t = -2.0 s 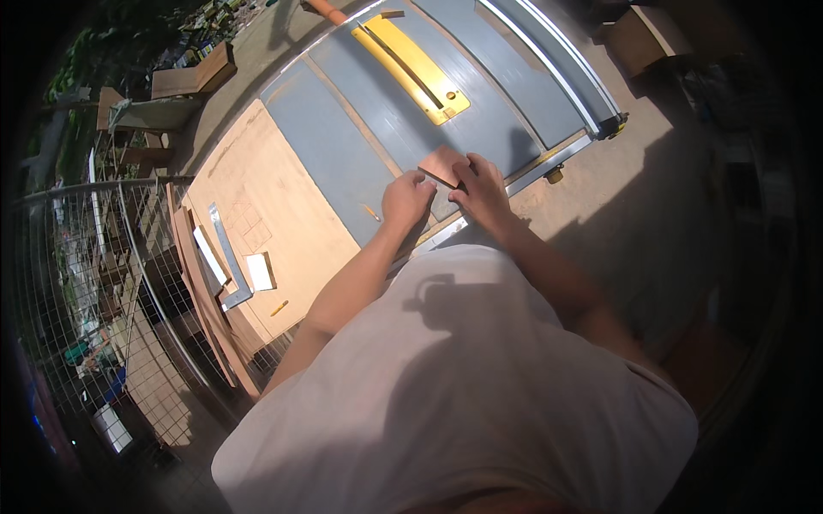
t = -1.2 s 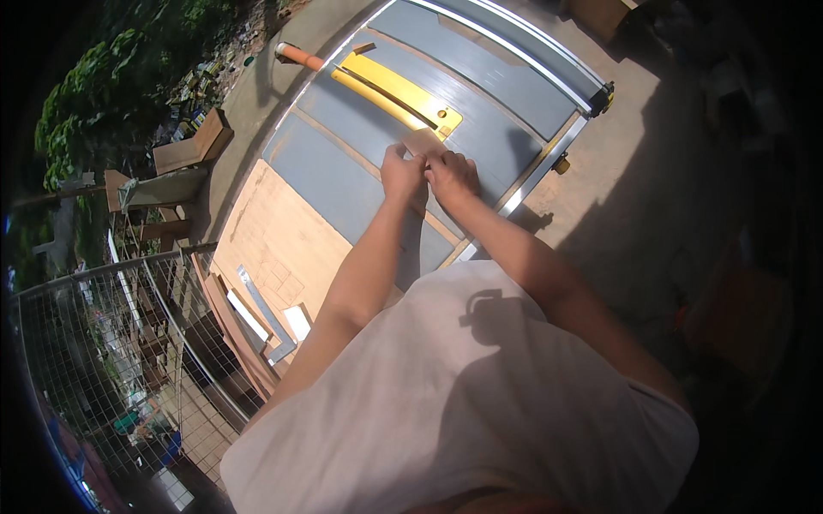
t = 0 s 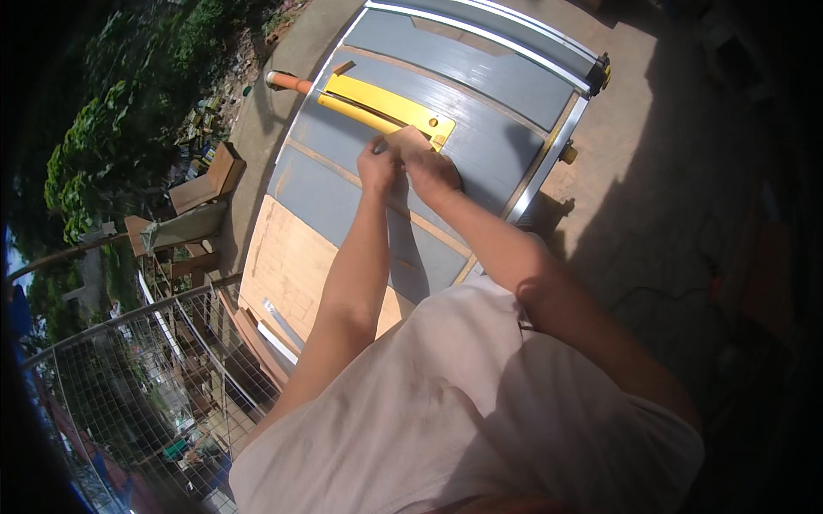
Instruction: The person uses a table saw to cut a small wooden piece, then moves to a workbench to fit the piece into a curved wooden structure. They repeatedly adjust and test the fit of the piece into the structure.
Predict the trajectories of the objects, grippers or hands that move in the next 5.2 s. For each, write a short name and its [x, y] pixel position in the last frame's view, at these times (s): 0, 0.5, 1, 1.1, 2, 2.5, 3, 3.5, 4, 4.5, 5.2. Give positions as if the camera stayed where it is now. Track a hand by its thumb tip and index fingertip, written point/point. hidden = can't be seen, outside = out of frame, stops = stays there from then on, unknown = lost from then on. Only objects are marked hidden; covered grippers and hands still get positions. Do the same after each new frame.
left hand: [397, 147]/[386, 138] [390, 147]/[385, 143] [397, 149]/[392, 146] [396, 149]/[390, 147] [399, 152]/[391, 159] [400, 151]/[388, 157] [394, 152]/[386, 160] [395, 149]/[390, 159] [396, 148]/[392, 157] [392, 148]/[388, 158] [387, 144]/[383, 153]

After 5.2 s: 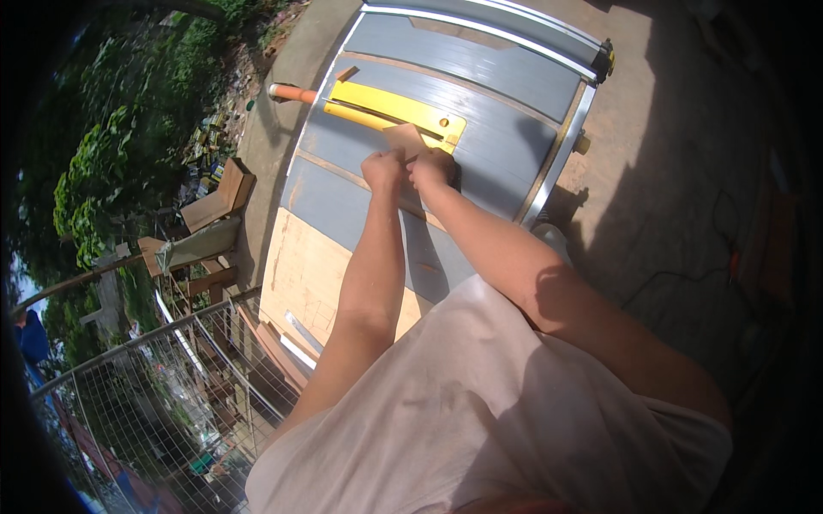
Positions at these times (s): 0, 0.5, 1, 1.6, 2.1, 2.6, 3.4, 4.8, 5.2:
left hand: [398, 148]/[395, 157] [400, 150]/[397, 159] [410, 154]/[405, 162] [416, 153]/[411, 161] [411, 151]/[407, 159] [406, 151]/[402, 160] [404, 148]/[399, 159] [399, 145]/[395, 157] [397, 144]/[394, 156]
right hand: [424, 153]/[416, 162] [424, 151]/[419, 162] [435, 156]/[429, 166] [441, 158]/[431, 168] [437, 155]/[427, 165] [433, 155]/[424, 165] [428, 153]/[418, 160] [423, 149]/[412, 160] [421, 148]/[411, 160]

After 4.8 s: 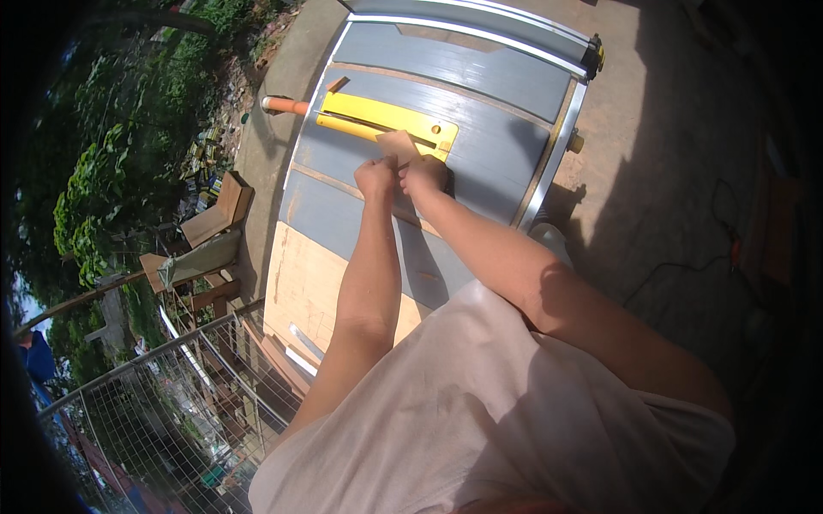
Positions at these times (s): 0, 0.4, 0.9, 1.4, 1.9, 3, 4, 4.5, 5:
small flat wooden piece: [397, 146] [396, 145] [392, 144] [387, 145] [399, 157] [412, 156] [409, 153] stops
right hand: [417, 157]/[407, 169] [415, 156]/[405, 168] [412, 156]/[403, 166] [405, 156]/[395, 170] [411, 179]/[407, 184] [423, 178]/[423, 182] [424, 172]/[422, 173] stops

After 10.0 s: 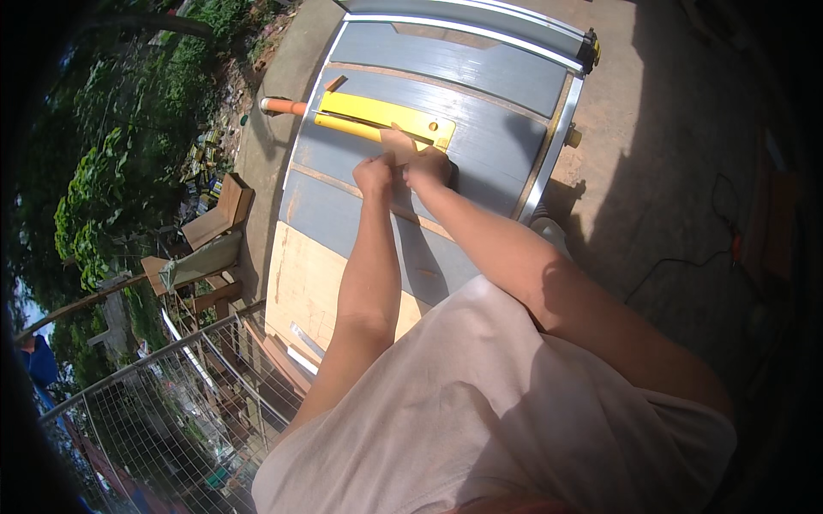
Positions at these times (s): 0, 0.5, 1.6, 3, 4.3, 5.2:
small flat wooden piece: [399, 145] [395, 145] [392, 142] [393, 144] [404, 151] [414, 160]
left hand: [390, 152]/[387, 159] [387, 151]/[385, 158] [384, 150]/[382, 156] [386, 151]/[385, 156] [395, 158]/[394, 164] [401, 164]/[399, 171]
right hand: [416, 158]/[413, 162] [415, 158]/[413, 161] [399, 186]/[409, 153] [403, 185]/[413, 151] [405, 202]/[424, 165] [421, 182]/[421, 189]

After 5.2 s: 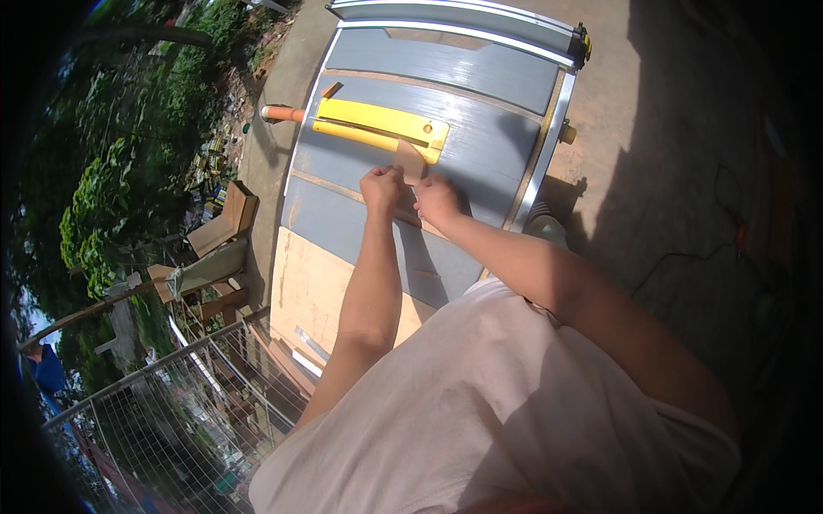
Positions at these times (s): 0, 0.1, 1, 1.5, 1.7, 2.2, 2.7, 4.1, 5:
small flat wooden piece: [410, 163] [411, 166] [410, 160] [408, 158] [407, 159] [406, 158] [406, 157] [399, 154] [397, 153]
left hand: [398, 168]/[396, 175] [399, 170]/[398, 176] [398, 166]/[396, 174] [397, 165]/[395, 173] [397, 166]/[395, 174] [395, 165]/[393, 172] [394, 163]/[391, 170] [387, 158]/[385, 165] [387, 157]/[385, 163]
right hand: [418, 185]/[418, 192] [418, 186]/[420, 194] [422, 180]/[421, 182] [421, 179]/[419, 181] [421, 179]/[419, 182] [420, 176]/[418, 179] [418, 172]/[416, 176] stops

